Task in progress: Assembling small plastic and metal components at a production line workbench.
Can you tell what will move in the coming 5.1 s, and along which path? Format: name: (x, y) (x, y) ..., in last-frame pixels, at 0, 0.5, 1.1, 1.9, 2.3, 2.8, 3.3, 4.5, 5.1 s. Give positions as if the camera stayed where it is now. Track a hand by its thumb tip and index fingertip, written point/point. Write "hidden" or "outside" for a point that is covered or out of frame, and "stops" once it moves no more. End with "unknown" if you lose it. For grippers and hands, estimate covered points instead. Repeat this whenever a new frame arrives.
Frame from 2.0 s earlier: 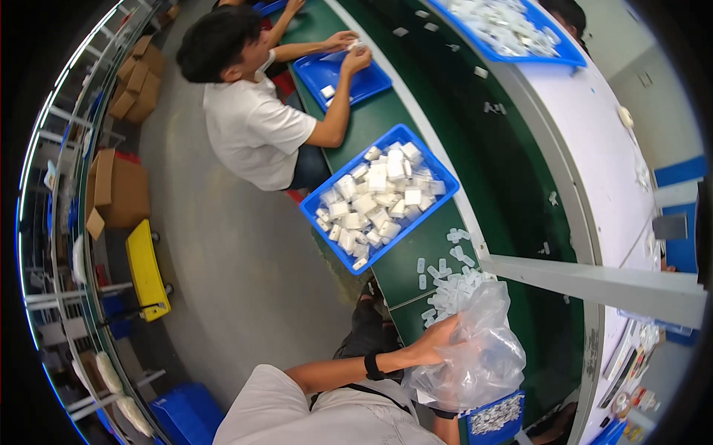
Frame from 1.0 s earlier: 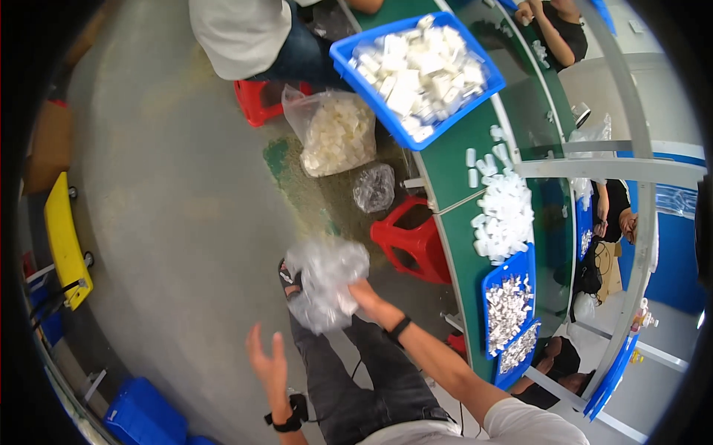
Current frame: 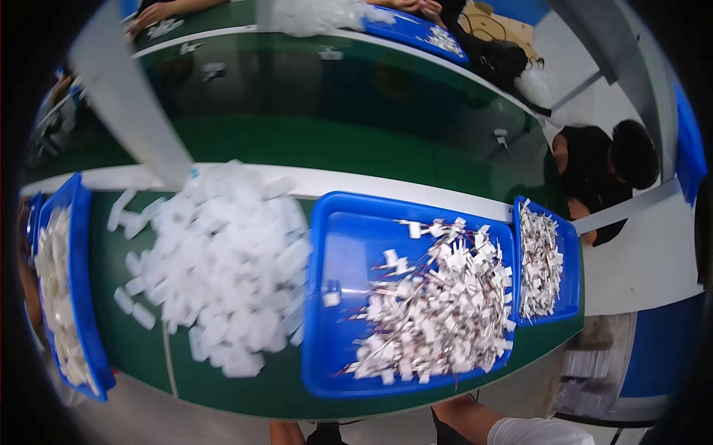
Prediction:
blue tray of wired components: (546, 261) (546, 261) (546, 261) (546, 261) (546, 261) (546, 261) (541, 262) (571, 265) (571, 265)
left hand: (279, 360)/(276, 361) (324, 294)/(315, 291) (269, 375)/(257, 367) (356, 351)/(347, 334) (374, 369)/(378, 351) (412, 380)/(418, 361) (446, 440)/(461, 413) (434, 327)/(422, 325) (452, 361)/(460, 354)
right hand: (408, 333)/(408, 334) (401, 348)/(398, 346) (364, 402)/(361, 395) (404, 389)/(400, 378) (437, 373)/(430, 363) (515, 407)/(502, 398) (553, 311)/(560, 308) (517, 328)/(523, 316) (477, 356)/(480, 351)

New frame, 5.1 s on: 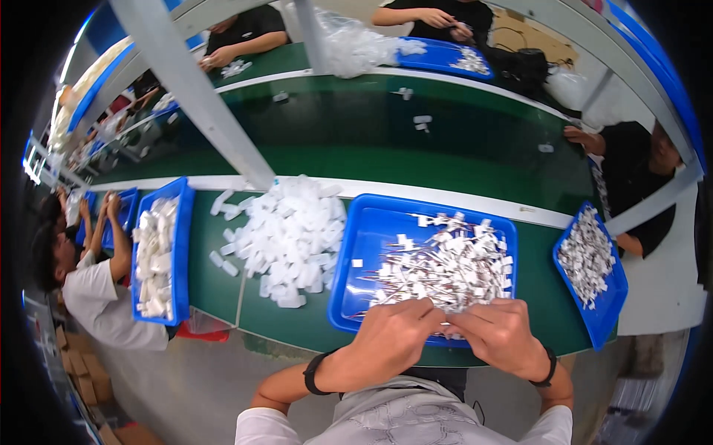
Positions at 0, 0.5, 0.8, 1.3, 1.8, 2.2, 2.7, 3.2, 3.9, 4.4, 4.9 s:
translucent white plastic shell: hidden hidden (274, 285) (420, 244) (405, 236) (393, 218) (387, 203) (388, 204) (415, 213) (410, 224) (428, 209)
wired metal component with white tab: (448, 317) (549, 308) (581, 306) (452, 243) (429, 254) (431, 243) (403, 220) (425, 227) (463, 240) (459, 244) (462, 238)
left hand: (431, 326)/(437, 320) (295, 307)/(294, 294) (275, 291)/(277, 280) (427, 237)/(436, 226) (434, 237)/(436, 235) (433, 216)/(430, 218) (428, 204)/(420, 200) (417, 193)/(423, 186) (431, 199)/(431, 185) (442, 221)/(421, 190) (443, 196)/(450, 173)
right hand: (456, 328)/(456, 322) (557, 296)/(549, 299) (597, 291)/(583, 294) (471, 233)/(469, 230) (451, 245)/(450, 236) (452, 230)/(451, 221) (452, 213)/(454, 206) (452, 215)/(451, 207) (503, 227)/(503, 219) (492, 233)/(496, 225) (491, 220)/(490, 214)

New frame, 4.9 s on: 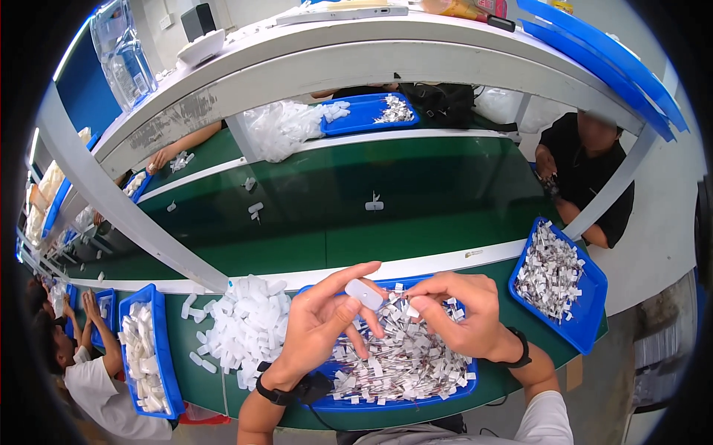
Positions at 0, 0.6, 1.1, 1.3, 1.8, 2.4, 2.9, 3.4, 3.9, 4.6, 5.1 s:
translucent white plastic shell: (363, 294) (365, 302) (381, 307) (386, 311) (392, 312) (383, 318) (315, 157) stops
wired metal component with white tab: (409, 306) (392, 313) (395, 315) (402, 315) (407, 317) (389, 327) (309, 162) stops
translucent white plastic shell: hidden hidden hidden hidden hidden hidden hidden (283, 323) (301, 292) (315, 280) (323, 292)
wired metal component with white tab: hidden hidden hidden hidden hidden hidden hidden hidden (361, 316) (371, 317) (372, 299)
left hand: (360, 294)/(370, 262) (360, 306)/(367, 280) (379, 321)/(383, 293) (383, 325)/(377, 299) (387, 324)/(384, 303) (384, 328)/(381, 312) (280, 295)/(279, 291) (287, 334)/(282, 319) (297, 304)/(293, 302) (320, 273)/(326, 265) (368, 305)/(365, 276)
right hand: (415, 300)/(413, 295) (403, 314)/(404, 308) (400, 317)/(401, 303) (399, 318)/(399, 305) (405, 316)/(404, 310) (414, 322)/(405, 318) (394, 315)/(400, 298) (363, 321)/(360, 315) (364, 322)/(364, 308) (378, 324)/(382, 308) (380, 311)/(380, 301)

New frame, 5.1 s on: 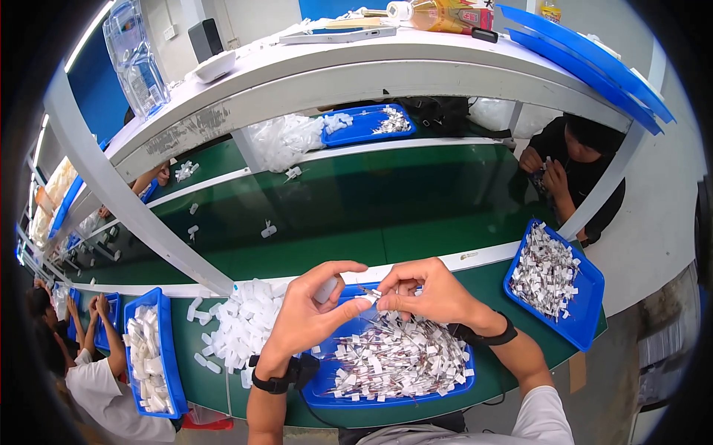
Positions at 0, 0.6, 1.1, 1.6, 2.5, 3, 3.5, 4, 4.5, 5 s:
translucent white plastic shell: (325, 289) (331, 301) (317, 291) (304, 280) (359, 287) (364, 291) (349, 301) (352, 311) (366, 294) (376, 298)
wired metal component with white tab: (371, 296) (376, 301) (377, 296) (396, 286) (388, 304) stops
left hand: (367, 301)/(364, 274) (363, 299)/(363, 290) (355, 295)/(363, 287) (335, 283)/(339, 257) (362, 307)/(353, 262) (370, 314)/(361, 270) (379, 313)/(371, 280) (371, 314)/(378, 289) (374, 314)/(370, 289) (377, 317)/(368, 294)
right hand: (379, 308)/(379, 299) (379, 306)/(380, 298) (385, 302)/(384, 294) (401, 294)/(402, 292) (398, 310)/(399, 304) (395, 311)/(395, 305) stops

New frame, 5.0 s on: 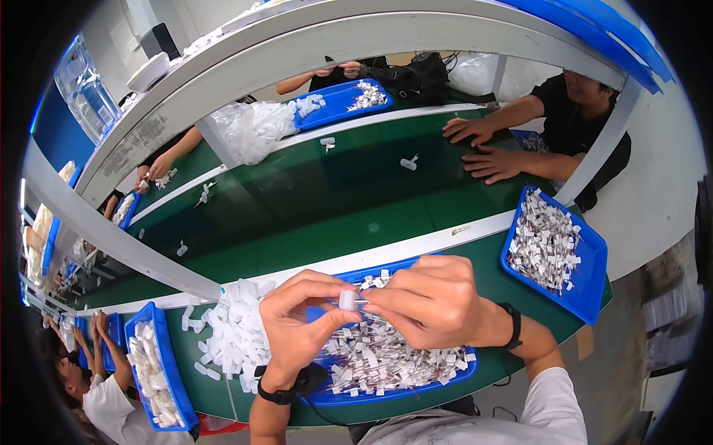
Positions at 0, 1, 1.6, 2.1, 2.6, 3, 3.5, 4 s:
translucent white plastic shell: (348, 299) (217, 243) stops
wired metal component with white tab: (362, 303) (223, 249) stops
translucent white plastic shell: hidden hidden hidden (260, 358) (311, 276) (294, 273) (281, 267) (325, 275)
wired metal component with white tab: hidden hidden hidden hidden (407, 321) (391, 321) (375, 281) (356, 276)
left hand: (361, 313)/(347, 289) (299, 255)/(280, 236) (281, 368)/(269, 357) (262, 356)/(261, 351) (310, 288)/(299, 277) (291, 278)/(290, 258) (277, 270)/(296, 242) (318, 282)/(333, 256)
right hand: (377, 304)/(373, 296) (383, 269)/(391, 225) (399, 285)/(405, 270) (419, 314)/(423, 308) (410, 327)/(411, 320) (396, 313)/(393, 306) (379, 276)/(372, 269) (368, 283)/(371, 273)

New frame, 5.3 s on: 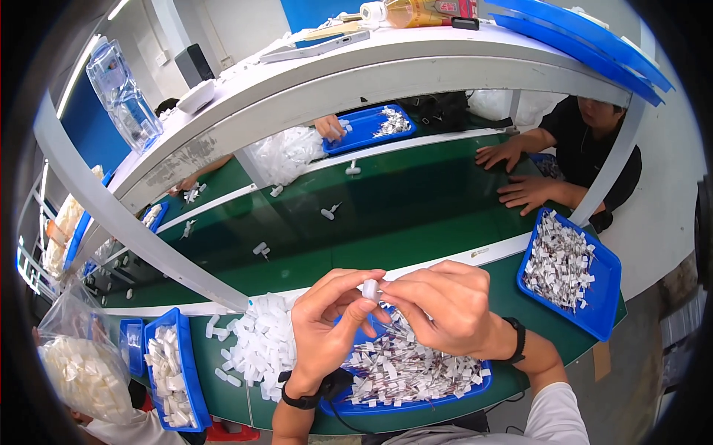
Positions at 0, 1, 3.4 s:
translucent white plastic shell: (371, 290) (364, 289) (312, 249)
wired metal component with white tab: (382, 293) (378, 294) (319, 250)
left hand: (373, 298)/(377, 273) (368, 299)/(359, 277) unknown
right hand: (396, 299)/(393, 287) (393, 298)/(396, 292) (446, 214)/(445, 205)

